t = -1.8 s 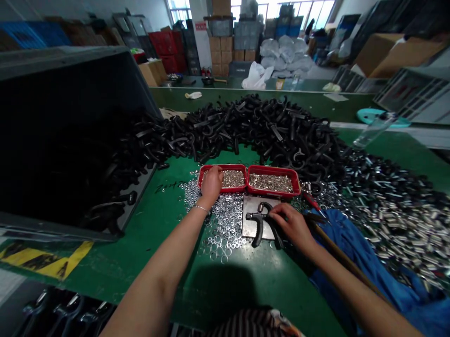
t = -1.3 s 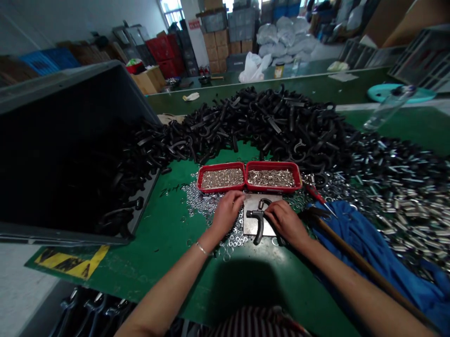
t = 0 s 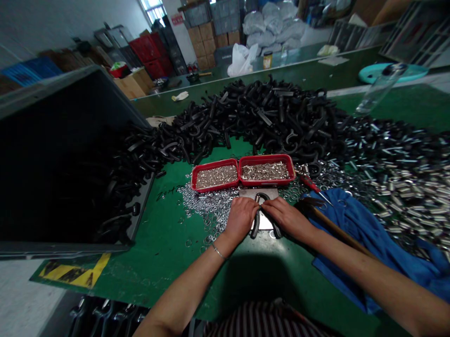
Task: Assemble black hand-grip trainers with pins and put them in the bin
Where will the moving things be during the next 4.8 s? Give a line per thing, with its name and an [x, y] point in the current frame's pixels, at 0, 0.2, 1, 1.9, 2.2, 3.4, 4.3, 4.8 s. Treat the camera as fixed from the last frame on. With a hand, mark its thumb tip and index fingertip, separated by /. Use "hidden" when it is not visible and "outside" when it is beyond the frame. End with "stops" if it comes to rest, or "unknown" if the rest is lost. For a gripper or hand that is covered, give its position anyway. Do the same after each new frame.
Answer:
wooden-handled claw hammer: [337, 232] [337, 232] [337, 232] [346, 235] [350, 238] [298, 223] [322, 224] [310, 210]
left hand: [259, 208]/[258, 208] [259, 207]/[258, 208] [262, 221]/[264, 219] [262, 221]/[264, 215] [267, 216]/[264, 218] [244, 198]/[244, 198] [264, 195]/[263, 197] [266, 195]/[265, 196]
right hand: [269, 214]/[259, 209] [264, 208]/[261, 209] [264, 209]/[262, 212] [333, 229]/[338, 225] [331, 224]/[336, 223] [286, 217]/[293, 229] [310, 215]/[307, 226] [298, 202]/[298, 211]

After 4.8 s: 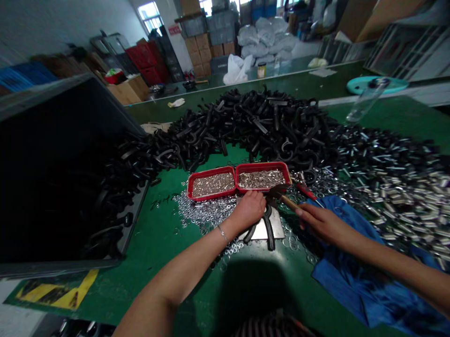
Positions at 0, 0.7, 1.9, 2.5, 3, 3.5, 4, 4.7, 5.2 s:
black hand-grip trainer: [262, 220] [264, 221] [165, 252] [158, 257] stops
wooden-handled claw hammer: [308, 220] [298, 213] hidden [346, 280] stops
black curved grip handle: hidden hidden hidden [188, 239] [223, 240] [269, 242] [274, 233] [259, 226] [250, 226]
left hand: [264, 204]/[262, 204] [260, 224]/[256, 218] [157, 263]/[158, 260] [183, 233]/[191, 231] unknown
right hand: [295, 212]/[296, 220] [286, 208]/[292, 216] unknown

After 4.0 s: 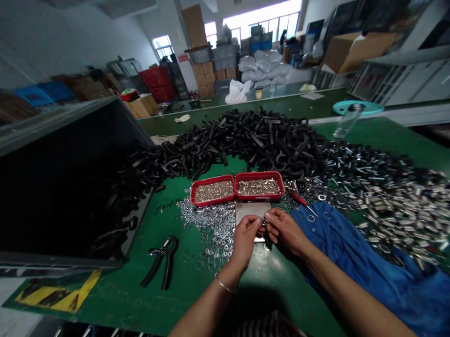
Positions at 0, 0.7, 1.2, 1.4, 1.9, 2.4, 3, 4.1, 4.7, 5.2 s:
black curved grip handle: [267, 231] [254, 225] [246, 227] [260, 232] [268, 234] [268, 236] [240, 226] [257, 229] [258, 234] [246, 230]
black grip handle with spring: hidden hidden hidden [140, 208] [251, 221] [256, 231] [236, 224] [250, 222] [251, 219] [241, 216]
left hand: [260, 219]/[261, 222] [242, 222]/[249, 216] unknown
right hand: [267, 214]/[268, 220] [255, 214]/[256, 208] [245, 220]/[247, 216] [252, 217]/[255, 214] [267, 217]/[271, 214] [264, 219]/[265, 218] [308, 219]/[307, 223] [258, 221]/[254, 214] [308, 225]/[306, 229] [326, 183]/[327, 181]

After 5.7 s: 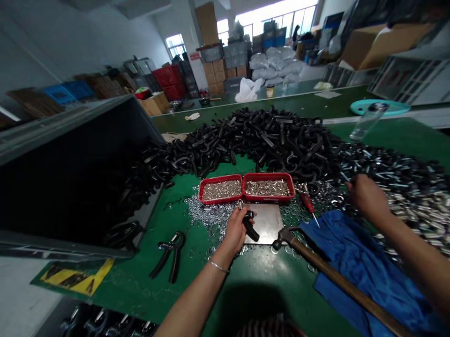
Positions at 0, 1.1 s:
black curved grip handle: [251, 230] [265, 234]
black grip handle with spring: [244, 217] [253, 214]
left hand: [249, 208]/[248, 211] [259, 211]/[259, 212]
right hand: [337, 181]/[339, 185] [267, 220]/[267, 228]

